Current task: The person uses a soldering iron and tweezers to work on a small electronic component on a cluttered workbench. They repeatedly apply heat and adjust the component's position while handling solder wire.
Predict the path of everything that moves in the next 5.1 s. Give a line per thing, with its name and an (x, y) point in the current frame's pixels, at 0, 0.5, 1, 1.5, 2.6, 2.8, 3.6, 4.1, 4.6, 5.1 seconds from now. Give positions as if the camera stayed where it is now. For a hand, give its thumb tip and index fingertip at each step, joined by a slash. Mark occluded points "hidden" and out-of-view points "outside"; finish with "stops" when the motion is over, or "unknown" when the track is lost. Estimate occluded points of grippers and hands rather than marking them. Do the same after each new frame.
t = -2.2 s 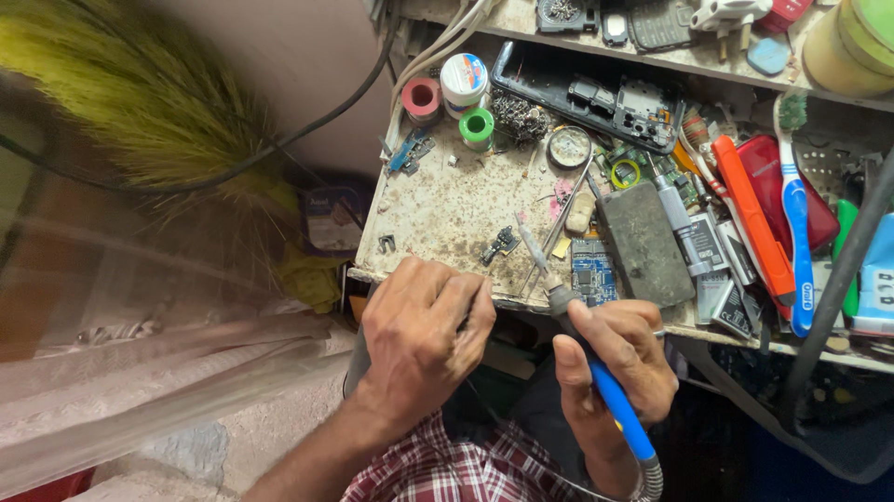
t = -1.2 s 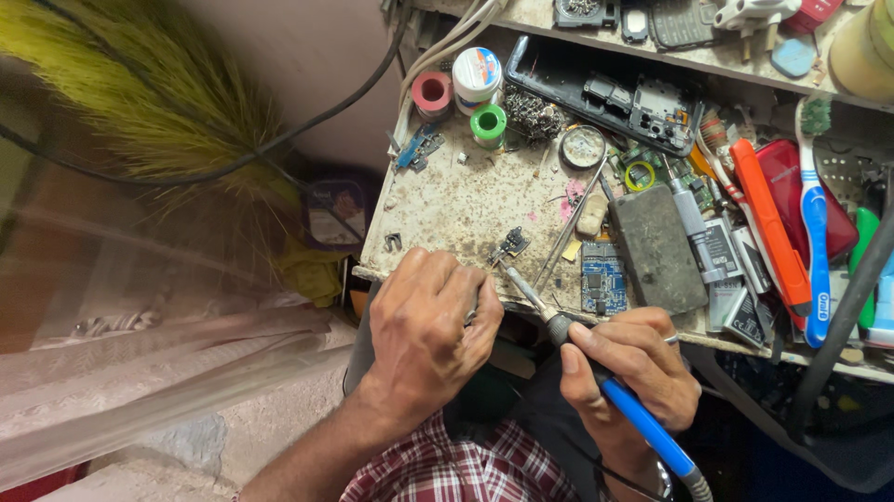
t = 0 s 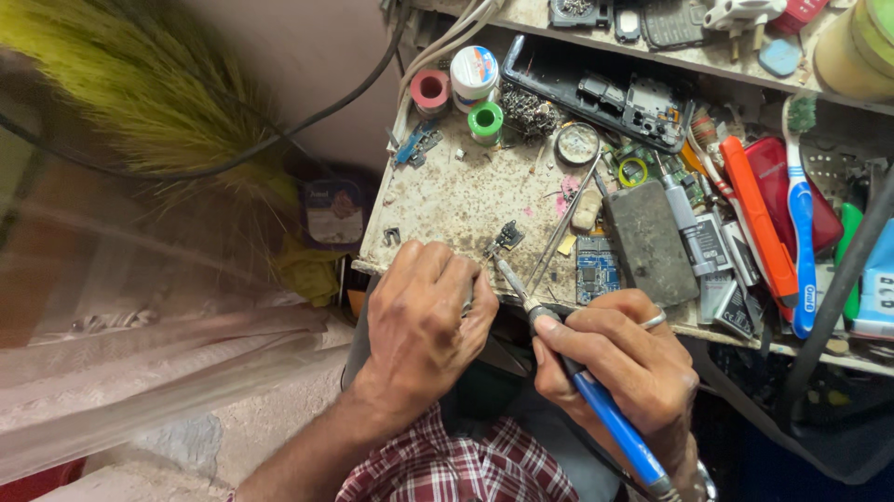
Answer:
blue soldering iron: (583, 379) (585, 381) (599, 389) (686, 397) (608, 372) (609, 370) (605, 375) (572, 396) stops
solder wire spool: (467, 303) (466, 303) (463, 303) (444, 280) (467, 286) (469, 284) (469, 286) stops
left hand: (484, 276)/(470, 283) (483, 277)/(473, 284) (483, 275)/(474, 281) (474, 269)/(465, 263) (490, 272)/(477, 272) stops
right hand: (538, 335)/(544, 321) (536, 333)/(542, 318) (549, 338)/(556, 324) (637, 357)/(663, 340) (563, 333)/(585, 321) (564, 331)/(585, 321) (556, 332)/(574, 318) (532, 353)/(538, 332) (532, 359)/(531, 331) (536, 351)/(539, 330)

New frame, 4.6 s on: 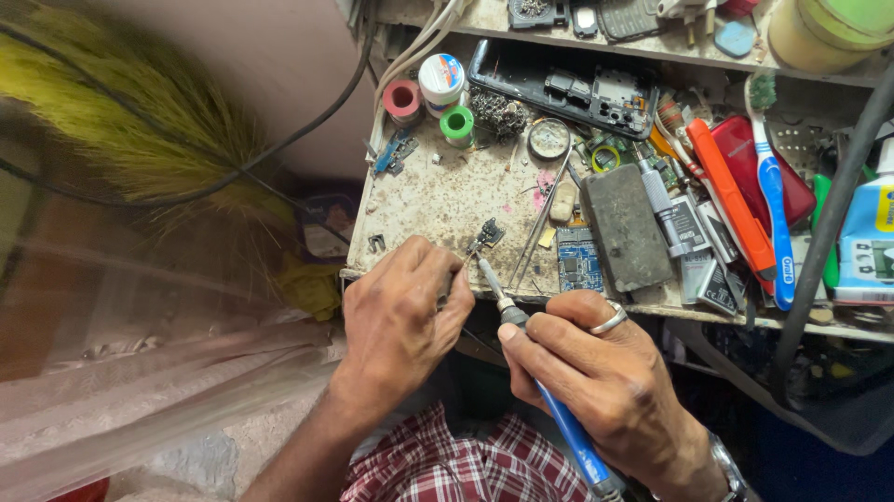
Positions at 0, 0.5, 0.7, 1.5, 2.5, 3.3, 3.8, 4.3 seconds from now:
blue soldering iron: (549, 393) (554, 390) (581, 394) (588, 362) (584, 360) (587, 355) (582, 363) (579, 366)
right hand: (511, 355)/(505, 327) (515, 347)/(513, 325) (536, 343)/(544, 331) (546, 325)/(565, 317) (543, 326)/(559, 317) (545, 316)/(560, 312) (535, 322)/(551, 315) (528, 321)/(546, 315)

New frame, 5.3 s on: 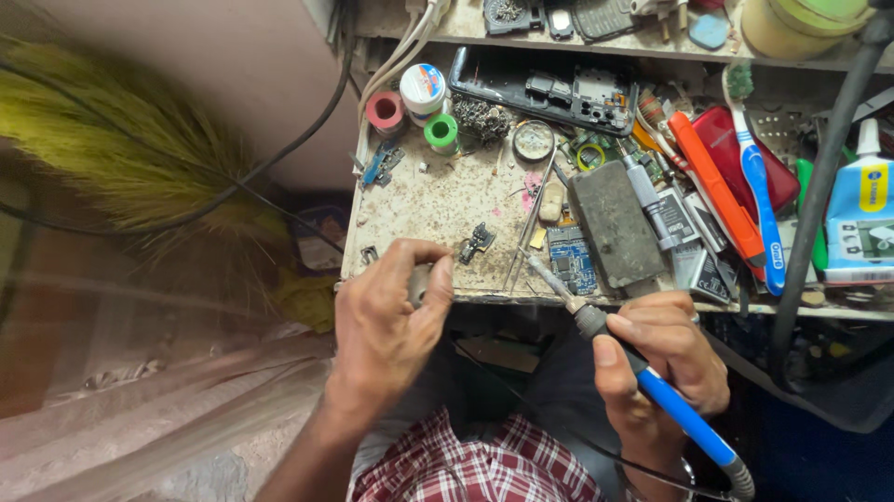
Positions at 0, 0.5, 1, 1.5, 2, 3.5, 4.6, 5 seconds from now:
blue soldering iron: (641, 374) (631, 370) (625, 353) (620, 353) (617, 352) (620, 353) (614, 351) (610, 354)
right hand: (598, 332)/(618, 324) (585, 332)/(607, 322) (566, 332)/(585, 303) (561, 335)/(573, 309) (562, 334)/(572, 306) (562, 336)/(570, 312) (559, 334)/(568, 308) (557, 335)/(561, 313)

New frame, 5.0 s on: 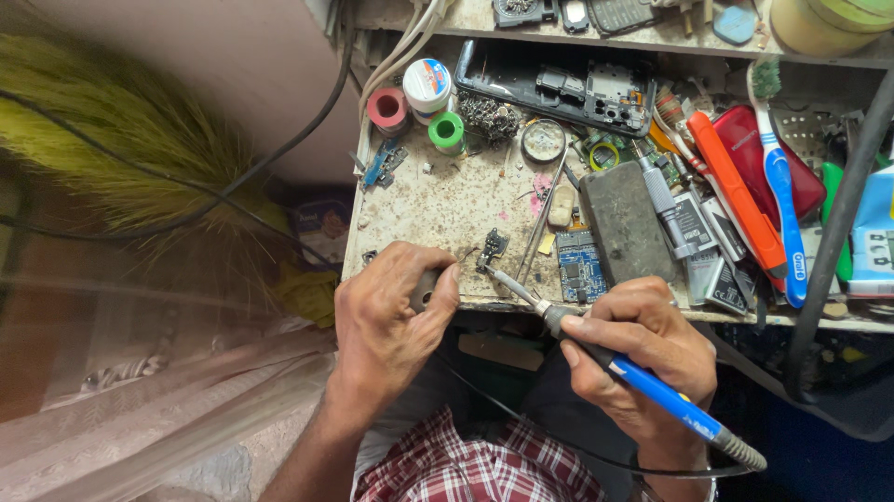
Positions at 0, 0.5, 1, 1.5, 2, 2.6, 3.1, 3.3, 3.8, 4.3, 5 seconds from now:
blue soldering iron: (620, 365) (617, 370) (619, 370) (639, 370) (660, 371) (627, 383) (613, 373) stops
solder wire spool: (423, 290) (427, 291) (427, 291) (427, 291) (431, 272) (453, 300) stops
left hand: (455, 270)/(450, 257) (461, 272)/(454, 263) (459, 274)/(453, 263) (457, 272)/(453, 263) (465, 251)/(462, 241) (475, 277)/(464, 282) (475, 276)/(466, 279) (477, 278)/(466, 280) (478, 279)/(465, 279) (477, 283)/(466, 279) (471, 285)/(463, 277)
right hand: (564, 343)/(570, 322) (559, 344)/(566, 328) (563, 346)/(568, 328) (581, 347)/(605, 314) (608, 356)/(627, 320) (568, 344)/(599, 334) (559, 339)/(580, 323) (555, 337)/(578, 322) (551, 343)/(574, 326) (556, 335)/(577, 328) (554, 334)/(574, 326)

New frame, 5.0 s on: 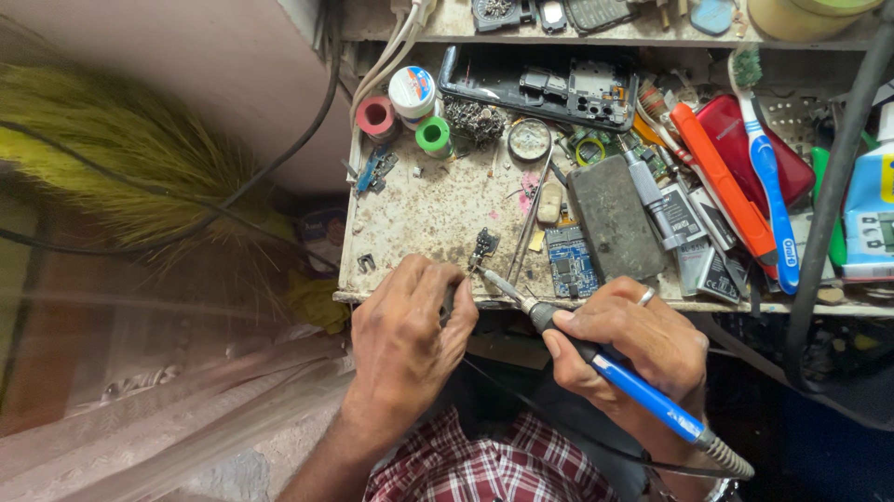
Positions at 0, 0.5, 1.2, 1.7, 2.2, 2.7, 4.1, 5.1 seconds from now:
blue soldering iron: (608, 367) (611, 362) (636, 360) (624, 368) (613, 363) (601, 381) (604, 391) (613, 366)
right hand: (550, 330)/(569, 321) (551, 326)/(571, 314) (577, 326)/(600, 312) (569, 332)/(590, 319) (557, 328)/(576, 317) (540, 341)/(558, 330) (541, 347)/(554, 331) (557, 333)/(577, 322)

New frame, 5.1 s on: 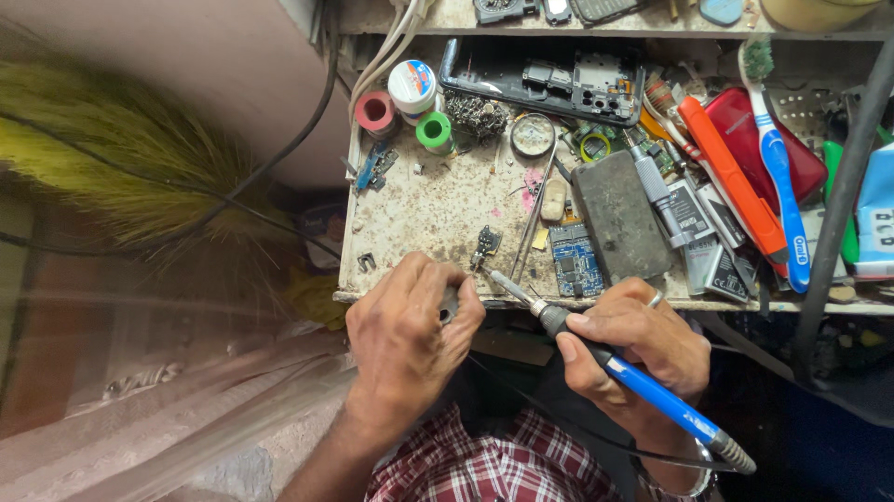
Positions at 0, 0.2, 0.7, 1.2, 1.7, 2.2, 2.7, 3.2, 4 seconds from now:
blue soldering iron: (617, 367) (616, 366) (610, 367) (609, 367) (611, 367) (616, 366) (685, 381) (629, 362) (717, 391)
solder wire spool: (448, 304) (449, 304) (448, 303) (443, 304) (441, 304) (444, 306) (402, 291) (433, 229) hidden
left hand: (466, 282)/(457, 280) (465, 285)/(456, 283) (465, 285)/(458, 280) (465, 286)/(456, 275) (464, 287)/(451, 270) (465, 291)/(455, 270) (437, 271)/(420, 255) (463, 254)/(465, 223) (501, 242)/(491, 222)
right hand: (560, 333)/(580, 322) (557, 331)/(578, 321) (553, 331)/(575, 325) (550, 331)/(572, 325) (549, 329)/(570, 322) (555, 330)/(576, 323) (630, 346)/(646, 327) (567, 336)/(582, 315) (659, 351)/(680, 332)

